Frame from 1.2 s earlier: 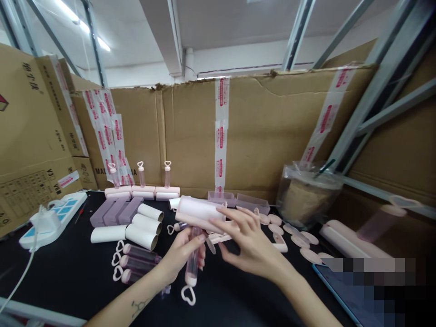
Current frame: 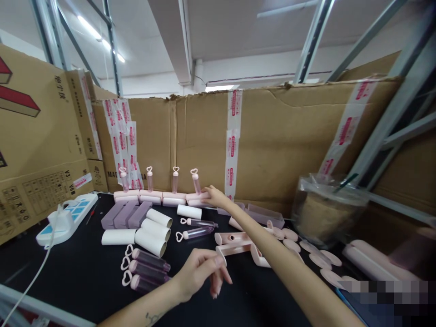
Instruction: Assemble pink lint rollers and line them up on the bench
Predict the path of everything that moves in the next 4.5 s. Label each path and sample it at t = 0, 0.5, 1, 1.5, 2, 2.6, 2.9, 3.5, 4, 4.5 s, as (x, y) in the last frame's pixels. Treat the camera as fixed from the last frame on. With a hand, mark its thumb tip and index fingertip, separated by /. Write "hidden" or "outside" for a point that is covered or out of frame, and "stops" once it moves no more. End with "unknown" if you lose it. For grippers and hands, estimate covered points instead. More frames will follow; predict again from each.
clear purple handle with heart loop: (197, 233) (197, 233) (197, 233) (197, 233) (199, 236) (212, 232) (218, 237) (215, 240) (215, 242) (213, 248)
pink roller bracket: (232, 238) (232, 238) (232, 238) (223, 238) (224, 239) (244, 233) (242, 232) (238, 235) (236, 233) (232, 235)
left hand: (223, 253)/(227, 280) (224, 256)/(229, 283) (222, 251)/(220, 270) (201, 233)/(199, 243) (189, 238)/(189, 235) (203, 235)/(200, 227) (207, 240)/(206, 231) (208, 242)/(206, 236) (210, 241)/(207, 254) (210, 238)/(213, 258)
right hand: (202, 197)/(201, 191) (202, 200)/(203, 194) (220, 209)/(217, 209) (239, 248)/(230, 246) (230, 243)/(228, 245) (247, 217)/(230, 215) (236, 228)/(227, 214) (236, 239)/(224, 219) (232, 241)/(224, 232) (230, 244)/(224, 242)

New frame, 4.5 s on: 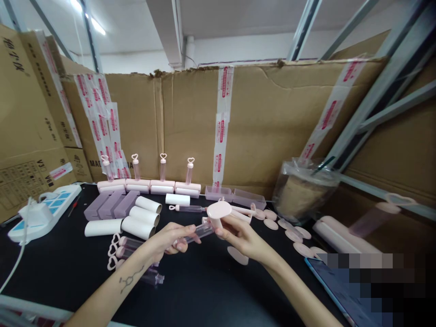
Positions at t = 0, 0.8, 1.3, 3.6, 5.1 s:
clear purple handle with heart loop: (197, 233) (196, 260) (189, 281) stops
pink roller bracket: (217, 219) (215, 237) (205, 252) (213, 259) (213, 259)
white adhesive roll: (178, 200) (178, 200) (178, 200) (192, 226) (202, 238)
left hand: (197, 223)/(199, 242) (206, 260)/(201, 245) (199, 271)/(192, 257) (201, 237)/(192, 213) (202, 247)/(212, 224)
right hand: (215, 227)/(210, 226) (209, 231)/(206, 233) (200, 238)/(197, 232) unknown

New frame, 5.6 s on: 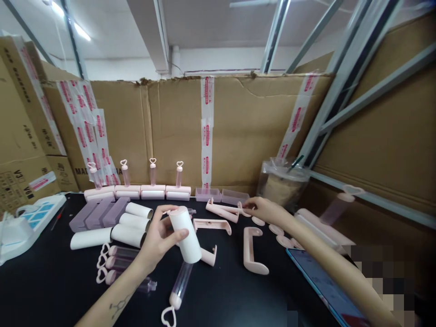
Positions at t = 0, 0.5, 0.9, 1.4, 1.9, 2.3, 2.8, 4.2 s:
pink roller bracket: (206, 256) (206, 256) (206, 256) (206, 256) (206, 256) (206, 256) hidden (196, 250)
white adhesive roll: (185, 234) (183, 227) (179, 219) (183, 222) (185, 223) (186, 225) (196, 242) (212, 212)
round pink end cap: (248, 211) (231, 215) (211, 220) (203, 227) (204, 227) (203, 230) (209, 263) hidden
left hand: (186, 229)/(177, 210) (175, 215)/(168, 216) (170, 212)/(162, 218) (174, 215)/(172, 212) (175, 215)/(174, 212) (176, 217)/(176, 212) (186, 226)/(187, 217) (184, 233)/(178, 224)

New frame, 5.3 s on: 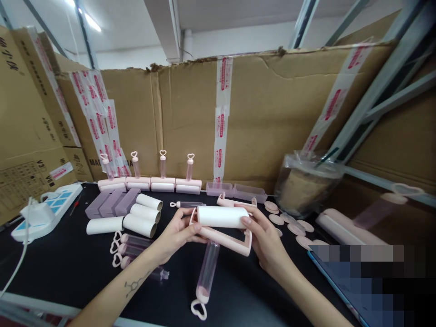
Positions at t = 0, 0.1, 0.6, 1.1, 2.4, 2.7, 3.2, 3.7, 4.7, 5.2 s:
clear purple handle with heart loop: (207, 272) (207, 271) (206, 281) (202, 279) (212, 289) (214, 291) (226, 300) (228, 296) (224, 304) (219, 307)
pink roller bracket: (221, 240) (221, 239) (217, 244) (208, 239) (212, 246) (213, 247) (211, 264) (205, 268) (205, 282) (200, 288)
white adhesive roll: (222, 217) (222, 216) (214, 222) (206, 218) (208, 226) (208, 226) (205, 241) (196, 248) (199, 259) (204, 259)
left hand: (201, 223)/(198, 212) (202, 223)/(198, 212) (202, 227)/(199, 213) (197, 213)/(195, 211) (203, 221)/(200, 218) (202, 220)/(199, 221) (201, 236)/(200, 232) (208, 230)/(207, 228) (219, 268)/(211, 247) (221, 280)/(217, 256)
right hand: (242, 214)/(236, 205) (242, 214)/(236, 207) (234, 221)/(232, 214) (224, 230)/(224, 208) (232, 231)/(219, 222) (232, 231)/(222, 224) (229, 241)/(216, 227) (217, 238)/(212, 224) (218, 249)/(212, 235) (223, 260)/(226, 246)

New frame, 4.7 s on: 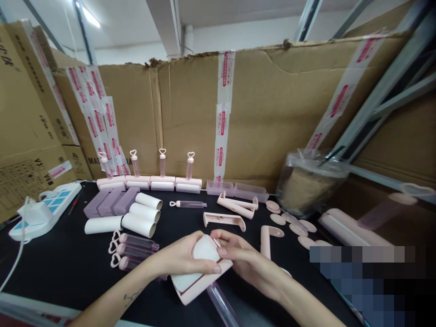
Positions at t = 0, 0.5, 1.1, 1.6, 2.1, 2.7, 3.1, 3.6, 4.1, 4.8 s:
clear purple handle with heart loop: (224, 307) (219, 309) (215, 310) (214, 312) (210, 304) (227, 302) (231, 300) (209, 278) (205, 281) (204, 281)
pink roller bracket: (204, 283) (200, 289) (196, 291) (196, 291) (191, 286) (202, 279) (206, 275) (212, 234) (211, 237) (212, 239)
white adhesive roll: (198, 261) (204, 260) (205, 261) (205, 261) (201, 257) (195, 262) (199, 256) (213, 218) (214, 221) (215, 223)
translucent purple roller cover: (221, 188) (221, 188) (221, 188) (221, 188) (221, 188) (221, 188) (221, 188) (221, 188) (213, 185) (219, 172)
left hand: (219, 270)/(211, 248) (221, 282)/(217, 257) (218, 285)/(215, 265) (220, 288)/(214, 272) (212, 282)/(208, 261) (209, 235)/(218, 255) (196, 217)/(217, 244) (218, 254)/(227, 246) (217, 257)/(224, 245) (218, 257)/(223, 245)
right hand: (218, 250)/(212, 236) (223, 262)/(226, 247) (222, 265)/(230, 248) (220, 265)/(232, 250) (214, 265)/(209, 240) (215, 246)/(205, 224) (221, 244)/(212, 222) (233, 220)/(231, 214) (210, 184)/(209, 180) (220, 173)/(219, 159)

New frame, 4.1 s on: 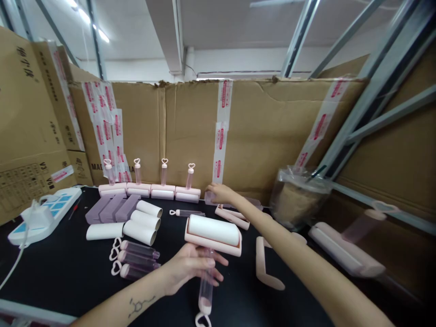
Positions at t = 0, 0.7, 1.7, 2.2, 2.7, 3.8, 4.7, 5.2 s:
clear purple handle with heart loop: (206, 287) (205, 288) (195, 274) (193, 271) (201, 265) (218, 181) stops
pink roller bracket: (212, 245) (213, 246) (214, 248) (210, 239) (202, 223) (215, 194) stops
white adhesive roll: (214, 230) (216, 231) (219, 236) (214, 228) (202, 213) (214, 200) stops
translucent purple roller cover: (212, 196) (218, 184) (228, 219) (216, 224) (202, 209) (214, 201) stops
clear purple handle with heart loop: (136, 272) (136, 272) (136, 272) (136, 272) (136, 272) (136, 272) (136, 272) (156, 278)
left hand: (217, 264)/(224, 253) (218, 264)/(222, 254) (214, 257)/(214, 249) (211, 247)/(212, 242) (202, 229)/(212, 232) (216, 255)/(220, 278) (196, 237)/(196, 237) (159, 290)/(165, 274)
right hand: (208, 195)/(207, 190) (219, 185)/(218, 172) (241, 222)/(231, 210) (230, 232)/(224, 211) (211, 268)/(198, 264) (214, 176)/(214, 173) (225, 233)/(217, 228) (224, 237)/(218, 233)

